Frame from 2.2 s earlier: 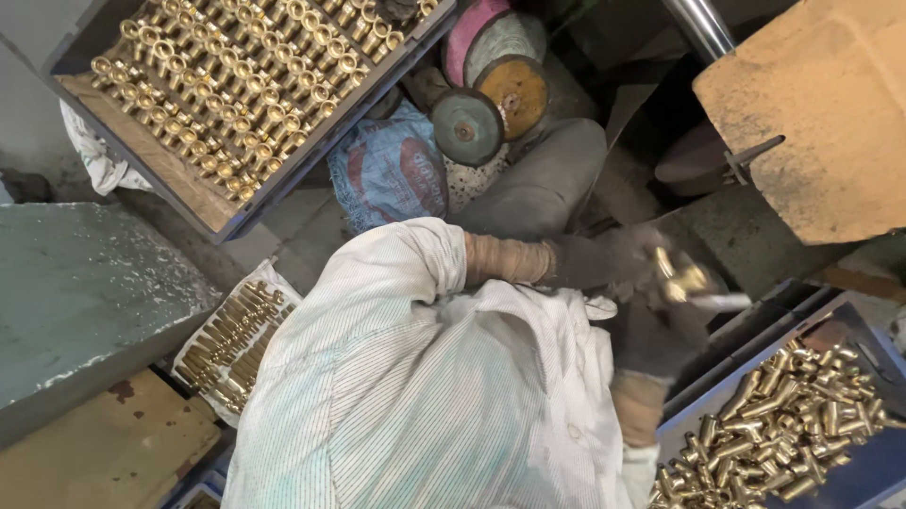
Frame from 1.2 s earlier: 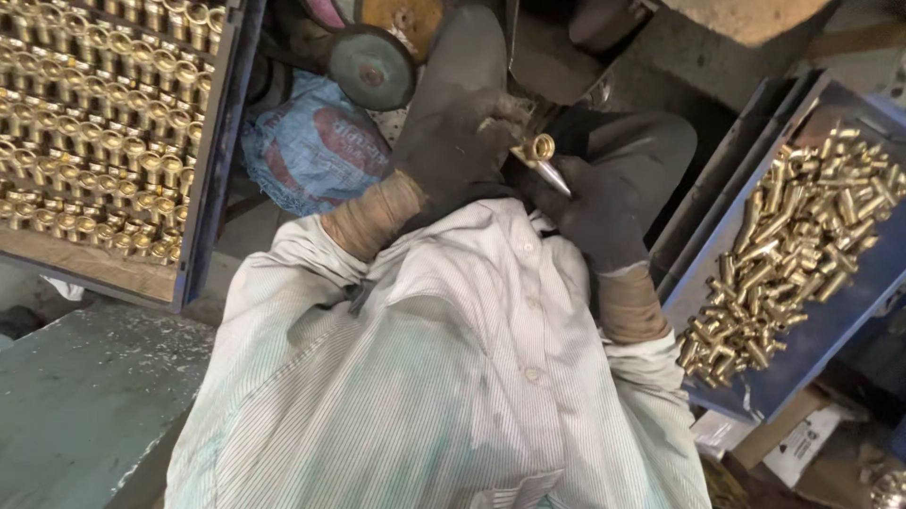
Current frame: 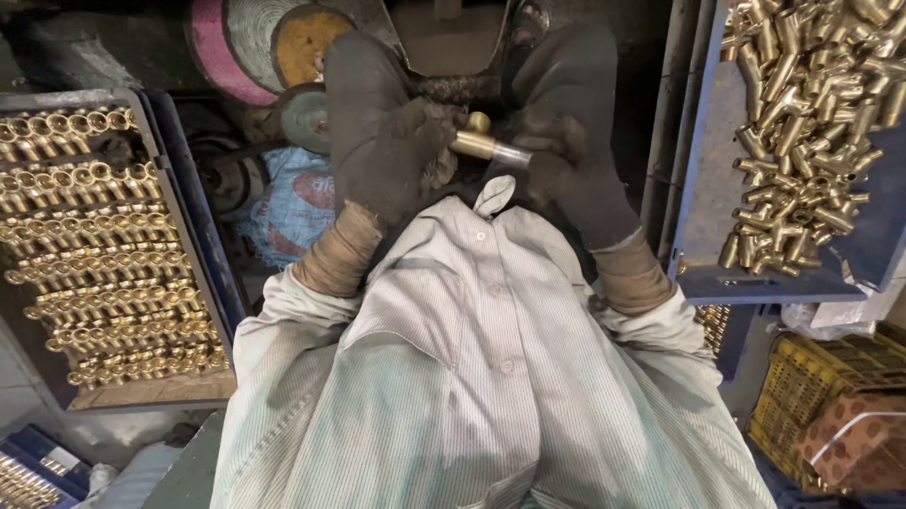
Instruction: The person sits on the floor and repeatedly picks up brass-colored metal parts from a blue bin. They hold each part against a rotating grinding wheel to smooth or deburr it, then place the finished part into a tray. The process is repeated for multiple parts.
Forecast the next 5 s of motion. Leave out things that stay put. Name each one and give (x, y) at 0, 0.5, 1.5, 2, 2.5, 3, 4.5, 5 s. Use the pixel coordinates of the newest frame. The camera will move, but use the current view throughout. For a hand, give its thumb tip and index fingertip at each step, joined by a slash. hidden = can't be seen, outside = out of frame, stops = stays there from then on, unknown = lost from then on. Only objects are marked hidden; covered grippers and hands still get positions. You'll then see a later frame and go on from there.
brass tee fitting: (476, 139) (485, 142) (470, 141) (484, 147) (444, 154) (427, 136) (455, 38) (423, 64)
steel holding rod: (515, 156) (552, 146) (520, 155) (515, 161) (495, 170) (479, 145) (511, 28) (476, 63)
reddish-brown polishing compound bar: hidden hidden hidden hidden hidden hidden (456, 58) (548, 52)
dirty grey rag: (440, 167) (450, 176) (436, 176) (444, 171) (417, 173) (403, 151) hidden (405, 83)
left hand: (446, 127)/(460, 130) (450, 129)/(474, 135) (439, 142)/(450, 127) (450, 161)/(461, 135) (415, 147)/(429, 141) (386, 140)/(399, 139) (432, 42)/(434, 35) (404, 58)/(407, 76)
right hand: (538, 159)/(529, 138) (570, 156)/(574, 127) (508, 177)/(507, 122) (500, 177)/(504, 114) unknown

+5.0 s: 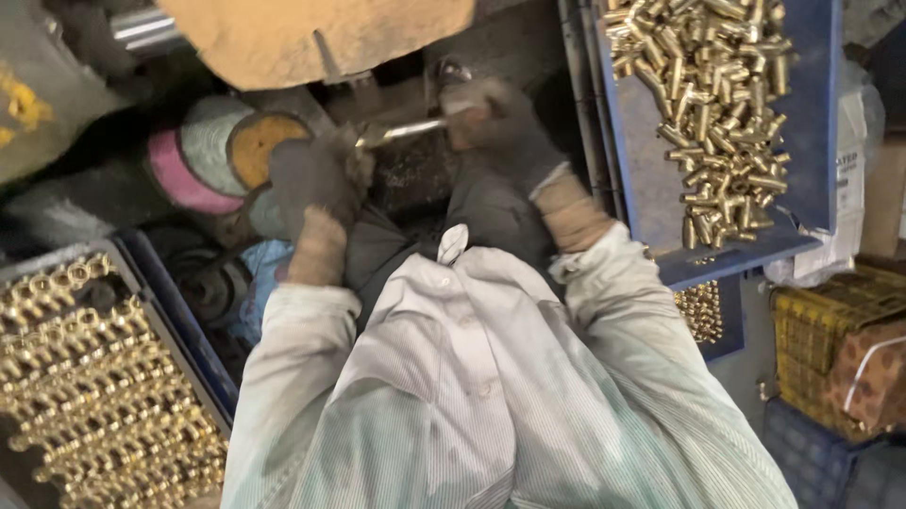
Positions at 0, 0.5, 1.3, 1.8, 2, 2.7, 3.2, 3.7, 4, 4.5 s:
brass tee fitting: (368, 140) (357, 191) (362, 190) (364, 192) (368, 186) (367, 145) (398, 136) (376, 105) (387, 109) (383, 112)
steel holding rod: (415, 129) (404, 181) (411, 179) (410, 181) (416, 176) (428, 133) (448, 121) (417, 91) (425, 99) (419, 100)
reddish-brown polishing compound bar: (464, 116) (525, 38) outside outside outside stops
dirty grey rag: (355, 160) (341, 216) (346, 214) (348, 215) (350, 210) (319, 155) (321, 138) (337, 97) hidden hidden
left hand: (350, 139)/(356, 153) (343, 196)/(352, 198) (346, 193)/(355, 190) (346, 191)/(356, 186) (346, 185)/(354, 178) (306, 143)/(311, 106) (330, 152)/(333, 129) (335, 92)/(327, 78) (344, 97)/(346, 93) (383, 143)/(380, 145)
right hand: (464, 117)/(466, 98) outside outside outside (593, 1)/outside (460, 112)/(447, 126) (467, 107)/(447, 100) (434, 81)/(422, 66) (437, 87)/(437, 86) (449, 127)/(444, 114)

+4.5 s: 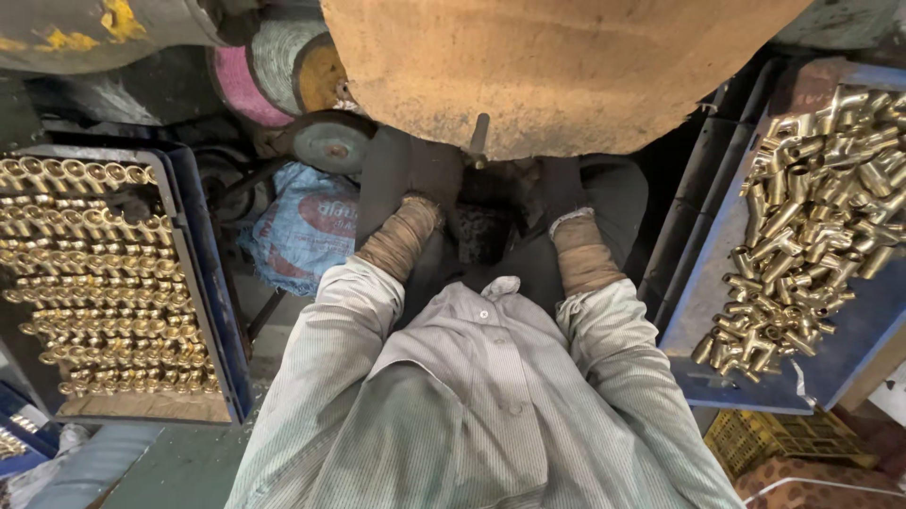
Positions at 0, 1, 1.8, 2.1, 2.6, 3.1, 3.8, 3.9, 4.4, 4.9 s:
brass tee fitting: (480, 145) (470, 153) (468, 155) (476, 153) (485, 171) (498, 147) (498, 151) (499, 154) (507, 161) (506, 157)
steel holding rod: (515, 138) (505, 141) hidden hidden (537, 199) (523, 161) stops
left hand: (460, 161)/(455, 159) (440, 147)/(449, 133) (446, 166)/(445, 153) (448, 161)/(455, 124) (455, 128)/(468, 135) (468, 101)/(497, 112) (492, 130)/(490, 120) (492, 131)/(489, 120) (494, 135)/(488, 117) (493, 139)/(487, 115)
right hand: (529, 166)/(529, 151) (531, 129)/(530, 126) (522, 165)/(523, 171) (526, 154)/(525, 144) (537, 211)/(539, 183) (543, 171)/(540, 140) (529, 173)/(525, 160) (528, 177)/(525, 161) (543, 189)/(532, 178) (538, 161)/(530, 156)

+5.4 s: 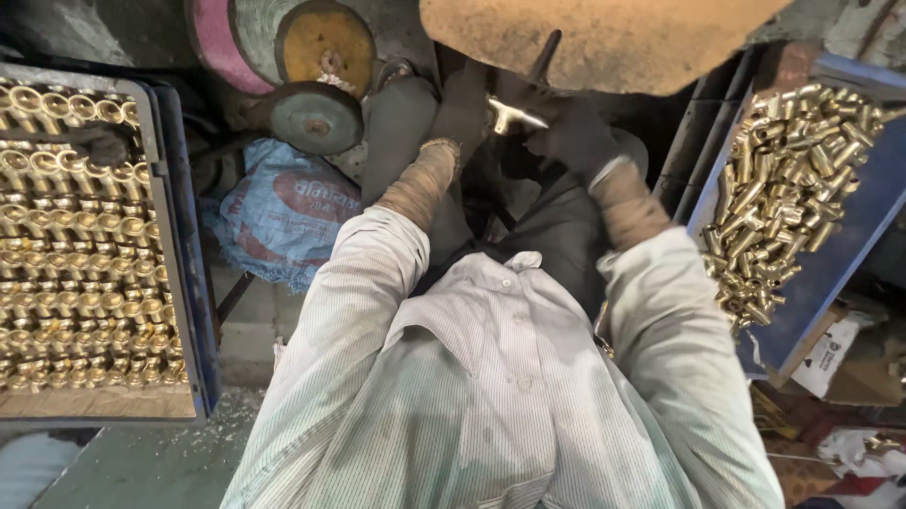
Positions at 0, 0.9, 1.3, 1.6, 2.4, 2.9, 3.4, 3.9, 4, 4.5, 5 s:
brass tee fitting: (504, 115) (505, 127) (513, 128) (514, 126) (512, 109) (534, 156) (490, 126) stops
steel holding rod: (532, 120) (543, 129) (545, 127) (545, 123) (545, 118) (571, 164) (519, 123) (524, 126) (525, 122) (518, 124) (520, 116)
dirty grey rag: hidden hidden hidden hidden hidden (506, 132) (469, 113) hidden hidden hidden hidden
left hand: (487, 97)/(486, 64) (490, 87)/(495, 78) (497, 103)/(498, 86) (501, 113)/(501, 83) (497, 80)/(499, 84) (507, 135)/(510, 127) (476, 105)/(467, 96) (475, 111)/(478, 92) (467, 115)/(467, 102) (463, 117)/(467, 90) (477, 112)/(481, 89)
right hand: (538, 142)/(531, 122) (540, 135)/(538, 125) (551, 157)/(541, 142) (564, 154)/(541, 138) (539, 144)/(540, 124) (602, 169)/(585, 154) (532, 128)/(538, 115) (545, 116)/(540, 114) (548, 113)/(543, 113) (540, 112)/(533, 111) (523, 127)/(527, 112)

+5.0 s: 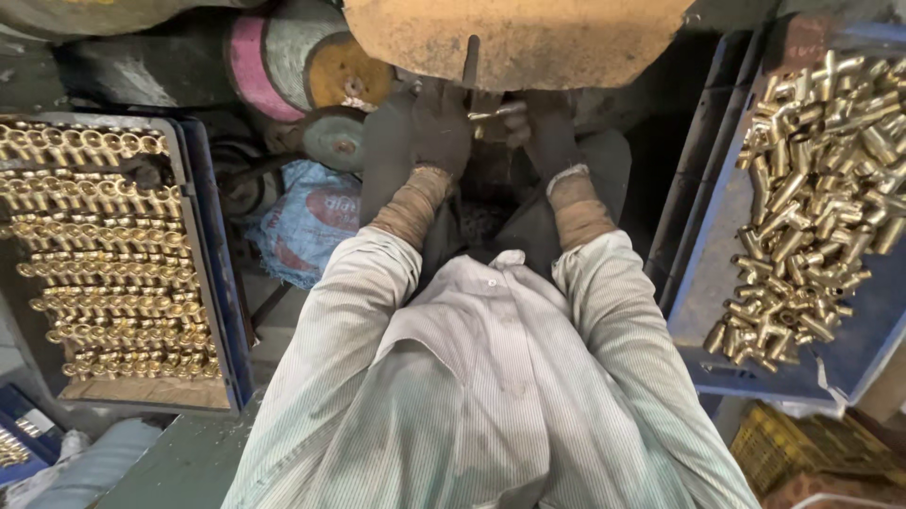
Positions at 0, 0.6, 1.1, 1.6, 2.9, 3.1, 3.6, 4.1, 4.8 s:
steel holding rod: (511, 109) (512, 112) (511, 114) hidden (522, 115) (517, 112) (517, 113) (517, 114) (522, 143)
left hand: (458, 107)/(459, 83) (465, 109)/(465, 81) (458, 116)/(459, 95) (449, 120)/(453, 93) (464, 119)/(467, 88) (466, 116)/(464, 82) (448, 102)/(450, 97) (460, 101)/(465, 79) (478, 83)/(479, 89)
right hand: (514, 119)/(518, 104) (527, 106)/(520, 108) (530, 111)/(523, 109) (513, 133)/(517, 138) (543, 112)/(549, 92) (539, 104)/(540, 94) (523, 113)/(515, 121) (534, 110)/(535, 104) (510, 148)/(516, 131)

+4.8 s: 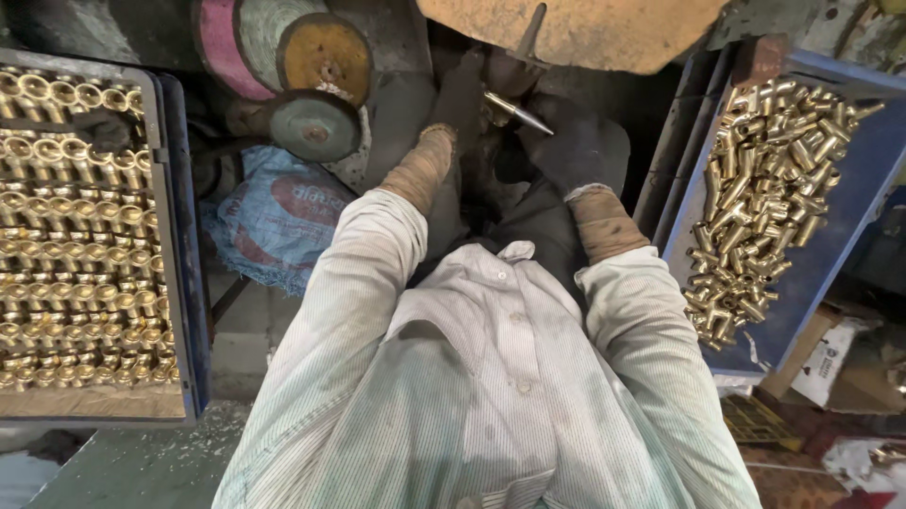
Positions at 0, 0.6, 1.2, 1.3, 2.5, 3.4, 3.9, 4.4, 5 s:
brass tee fitting: (497, 105) (490, 104) (507, 172) (513, 172) (490, 129) (484, 118) (488, 128) (471, 104) (467, 112)
steel holding rod: (534, 122) (519, 108) (511, 233) (513, 236) (517, 166) (505, 126) (505, 126) (497, 121) (495, 129)
dirty grey rag: hidden hidden (529, 119) (538, 123) (477, 99) hidden hidden hidden hidden
left hand: (482, 65)/(479, 73) (480, 95)/(479, 78) (529, 125)/(530, 119) (535, 130)/(538, 122) (476, 66)/(493, 94) (468, 94)/(468, 84) (470, 86)/(476, 82) (448, 64)/(458, 77) (456, 69)/(459, 79)
right hand: (522, 126)/(529, 110) (517, 123)/(529, 106) (490, 261)/(487, 221) (493, 267)/(492, 220) (501, 178)/(515, 146) (505, 146)/(500, 121) (526, 145)/(525, 150) (494, 134)/(504, 116) (486, 142)/(493, 130)

